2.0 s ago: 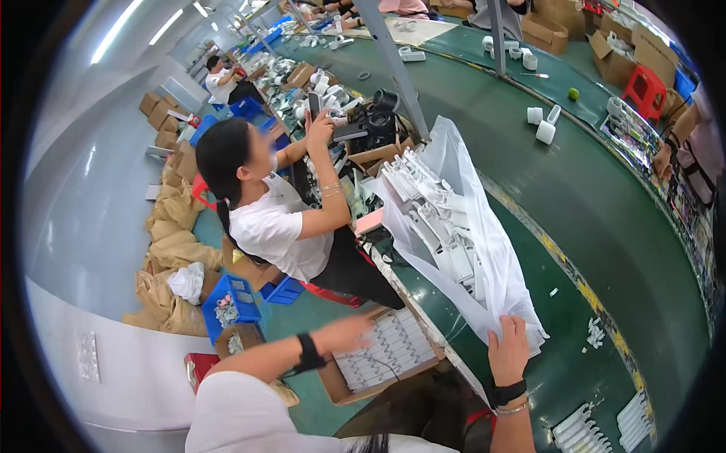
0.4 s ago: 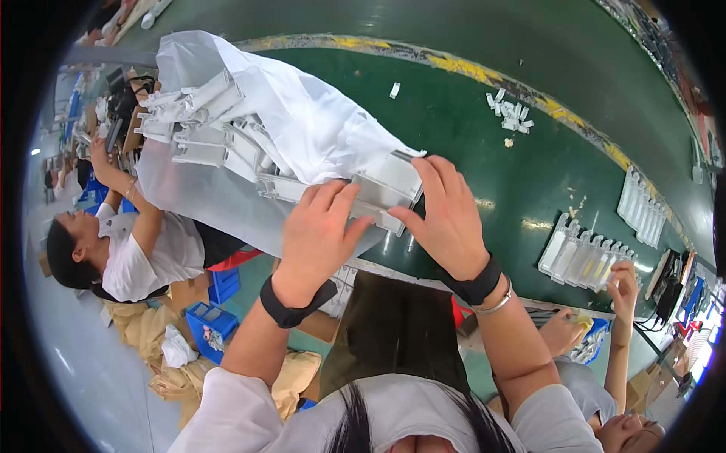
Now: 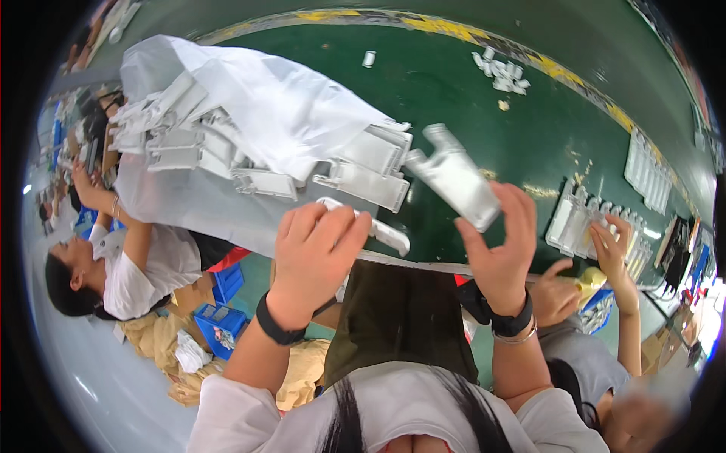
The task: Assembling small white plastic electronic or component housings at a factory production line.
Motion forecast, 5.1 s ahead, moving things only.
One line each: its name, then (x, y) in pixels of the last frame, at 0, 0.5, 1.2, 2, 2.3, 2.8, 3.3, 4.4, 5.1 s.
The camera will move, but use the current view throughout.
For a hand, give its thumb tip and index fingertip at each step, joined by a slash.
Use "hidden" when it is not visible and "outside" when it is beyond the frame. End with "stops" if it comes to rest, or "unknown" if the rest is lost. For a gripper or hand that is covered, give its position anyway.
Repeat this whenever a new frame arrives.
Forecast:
white forked plastic housing: (456, 179) (493, 191) (464, 177) (447, 175) (463, 174) (491, 189) (500, 197) (518, 198) (518, 198)
white forked plastic housing: (369, 226) (455, 213) (438, 181) (428, 181) (444, 182) (467, 189) (476, 192) (497, 195) (497, 195)
white forked plastic housing: (366, 185) (366, 185) (356, 176) (405, 187) (419, 186) (445, 186) (453, 189) (472, 194) (472, 194)
left hand: (349, 237)/(359, 219) (442, 241)/(457, 224) (367, 198)/(354, 188) (399, 229)/(398, 224) (410, 229)/(416, 220) (435, 237)/(451, 225) (444, 244)/(461, 227) (484, 109)/(478, 94) (516, 193)/(516, 180)
right hand: (463, 220)/(490, 185) (476, 241)/(502, 210) (450, 238)/(453, 219) (445, 229)/(449, 215) (460, 232)/(464, 215) (482, 238)/(485, 223) (482, 239)/(492, 221) (525, 106)/(520, 95) (521, 202)/(520, 190)

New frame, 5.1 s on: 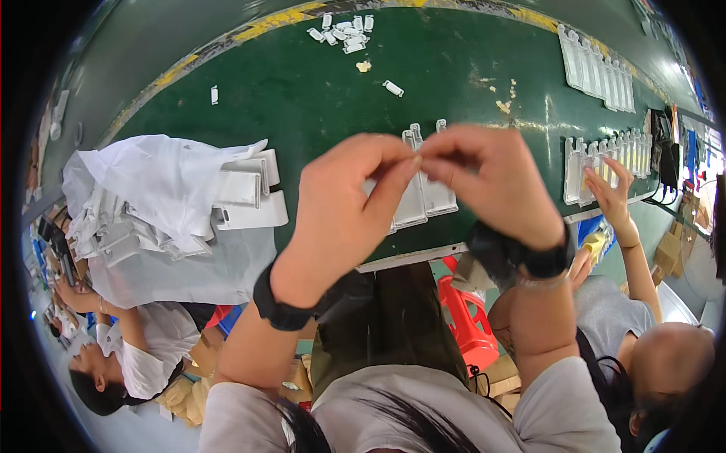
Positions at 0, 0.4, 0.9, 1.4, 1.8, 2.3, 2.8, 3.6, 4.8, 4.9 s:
white forked plastic housing: (439, 190) (439, 190) (439, 190) (439, 190) (433, 169) (427, 166) (434, 172) stops
small white plastic insert: (417, 159) (420, 192) (431, 196) (454, 163) (433, 147) stops
small white plastic insert: (392, 88) (392, 88) (392, 88) (392, 88) (392, 88) (392, 88) (392, 88) (403, 82) (434, 200) (436, 191)
left hand: (407, 162)/(405, 146) (409, 188)/(416, 192) (418, 181)/(424, 190) (429, 209)/(425, 190) (432, 233)/(437, 209) (427, 233)/(431, 218) (425, 224)/(431, 211) (424, 218)/(436, 194) (407, 218)/(417, 215) (408, 221)/(411, 212)
right hand: (425, 168)/(421, 155) (435, 207)/(428, 193) (438, 208)/(435, 193) (460, 169)/(455, 156) (449, 162)/(441, 150) (448, 183)/(453, 181) (450, 157)/(446, 145) (412, 79)/(413, 76) (427, 211)/(426, 196) (429, 203)/(428, 188)

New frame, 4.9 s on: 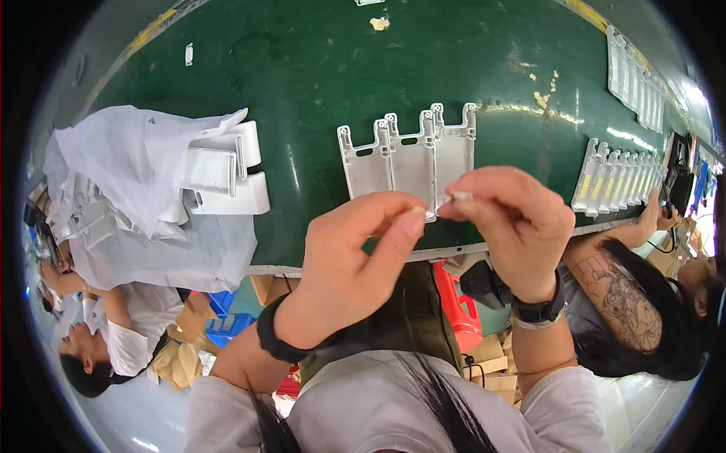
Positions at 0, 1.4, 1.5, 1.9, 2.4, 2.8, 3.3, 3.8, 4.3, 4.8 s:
white forked plastic housing: (368, 169) (368, 169) (368, 169) (368, 169) (368, 169) (368, 169) (368, 169) (378, 175) (385, 173) (377, 176)
small white plastic insert: (459, 196) (417, 140) (417, 140) (417, 140) (417, 140) hidden hidden hidden hidden hidden
small white plastic insert: hidden hidden hidden hidden hidden hidden (433, 163) (404, 163) (381, 144) (372, 151)
left hand: (416, 223)/(420, 211) (401, 208)/(412, 184) (375, 122)/(377, 92) (362, 4)/outside (364, 12)/(360, 8) (359, 3)/(350, 0) (422, 199)/(426, 179) (397, 236)/(403, 220) (391, 238)/(394, 219) (378, 245)/(389, 226)
right hand: (445, 204)/(448, 188) (477, 207)/(469, 182) (484, 202)/(478, 177) (465, 203)/(460, 185) (465, 198)/(461, 179) (454, 186)/(455, 157) (436, 173)/(426, 153) (429, 181)/(411, 162) (402, 169)/(388, 151) (409, 204)/(397, 174)

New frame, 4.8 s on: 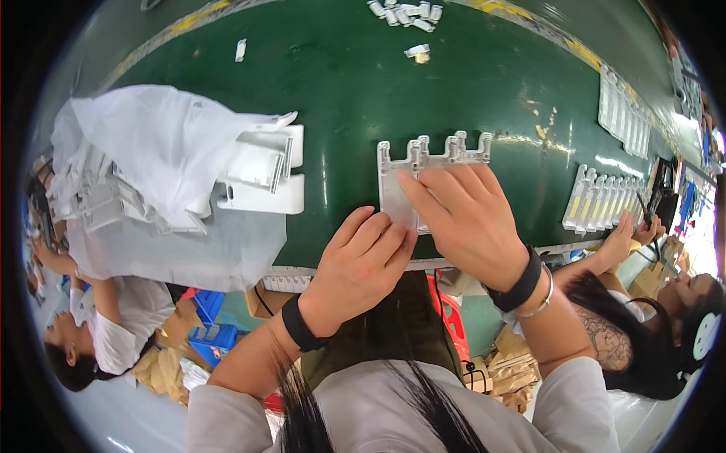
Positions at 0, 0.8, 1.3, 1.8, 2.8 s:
white forked plastic housing: (439, 161) (528, 187) (536, 169) (536, 169) hidden
white forked plastic housing: (398, 190) (499, 173) (513, 156) (513, 156) hidden
red plastic stool: (445, 317) (445, 317) (445, 317) (443, 353) (440, 338)
left hand: (396, 253)/(408, 236) (495, 226)/(512, 218) (389, 322)/(403, 316) (340, 335)/(339, 329) (330, 358)/(326, 354)
right hand: (429, 216)/(422, 188) (515, 256)/(525, 244) (374, 362)/(370, 352) (412, 348)/(413, 347) (410, 337)/(413, 333)

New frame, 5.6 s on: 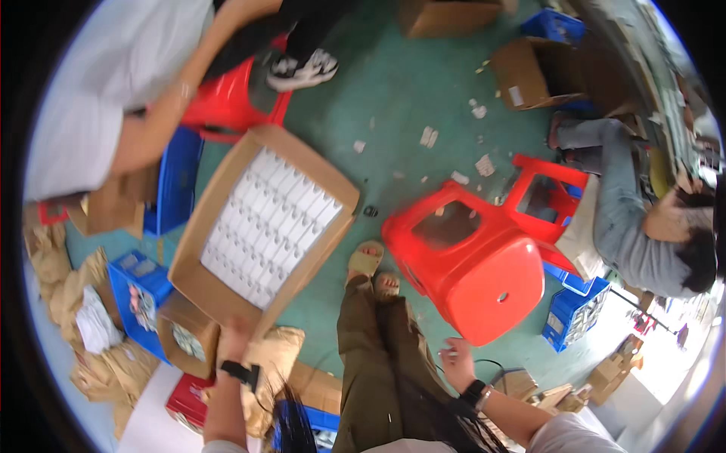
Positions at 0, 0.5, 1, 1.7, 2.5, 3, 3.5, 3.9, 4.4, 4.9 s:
cardboard box of white parts: (267, 230) (305, 156) (305, 156) (305, 156) (305, 156) (305, 156) hidden hidden hidden hidden
red plastic stool: (471, 266) (519, 283) (510, 253) (530, 170) (536, 139) (595, 99) stops
left hand: (241, 322)/(239, 315) (502, 274)/(487, 241) (481, 243)/(454, 221) (506, 160)/(472, 156) (470, 153)/(446, 149) (363, 174)/(338, 189) (453, 47)/(442, 45) (610, 16)/(618, 7) (618, 42)/(611, 34) (512, 81)/(495, 78)
right hand: (439, 351)/(445, 338) (523, 313)/(524, 310) (522, 282)/(518, 281) (529, 200)/(535, 198) (543, 175)/(547, 172) (580, 318)/(575, 319) (623, 168)/(621, 167) (669, 119)/(669, 114) (686, 124)/(682, 117) (597, 202)/(596, 199)

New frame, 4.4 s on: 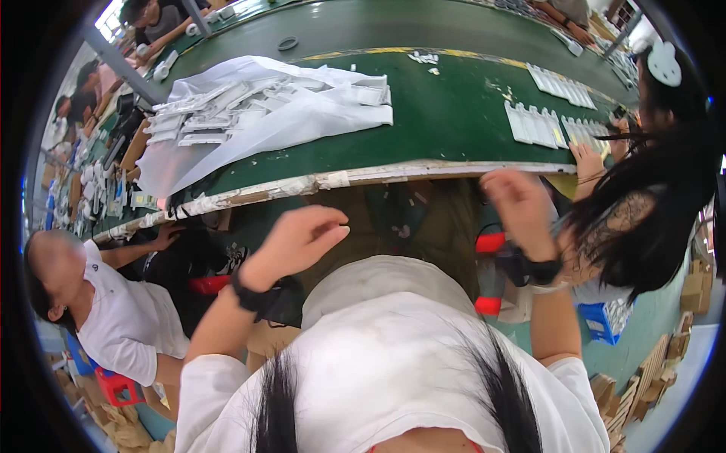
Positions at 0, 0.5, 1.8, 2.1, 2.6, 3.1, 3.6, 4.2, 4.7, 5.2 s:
white forked plastic housing: hidden hidden (417, 95) (459, 127) (479, 100) (482, 125) (479, 119) (479, 119) (479, 119) (462, 112)
white forked plastic housing: hidden hidden (377, 115) (400, 121) (454, 122) (454, 122) (453, 126) (452, 126) (451, 126) (436, 115)
white forked plastic housing: hidden hidden hidden hidden hidden hidden (398, 93) (408, 99) (419, 104) (412, 124)
left hand: (342, 234)/(343, 219) (332, 280)/(323, 283) (363, 135)/(364, 117) (389, 142)/(394, 122) (393, 139)/(398, 132) (389, 147)/(390, 139) (388, 113)/(398, 94) (393, 115)/(399, 83) (433, 130)/(410, 111) (431, 162)/(421, 134)
right hand: (486, 189)/(483, 180) (458, 304)/(461, 298) (439, 118)/(439, 103) (474, 156)/(478, 141) (498, 128)/(496, 120) (487, 167)/(490, 154) (475, 172)/(466, 155) (471, 170)/(463, 154) (468, 169)/(461, 153) (448, 165)/(444, 144)

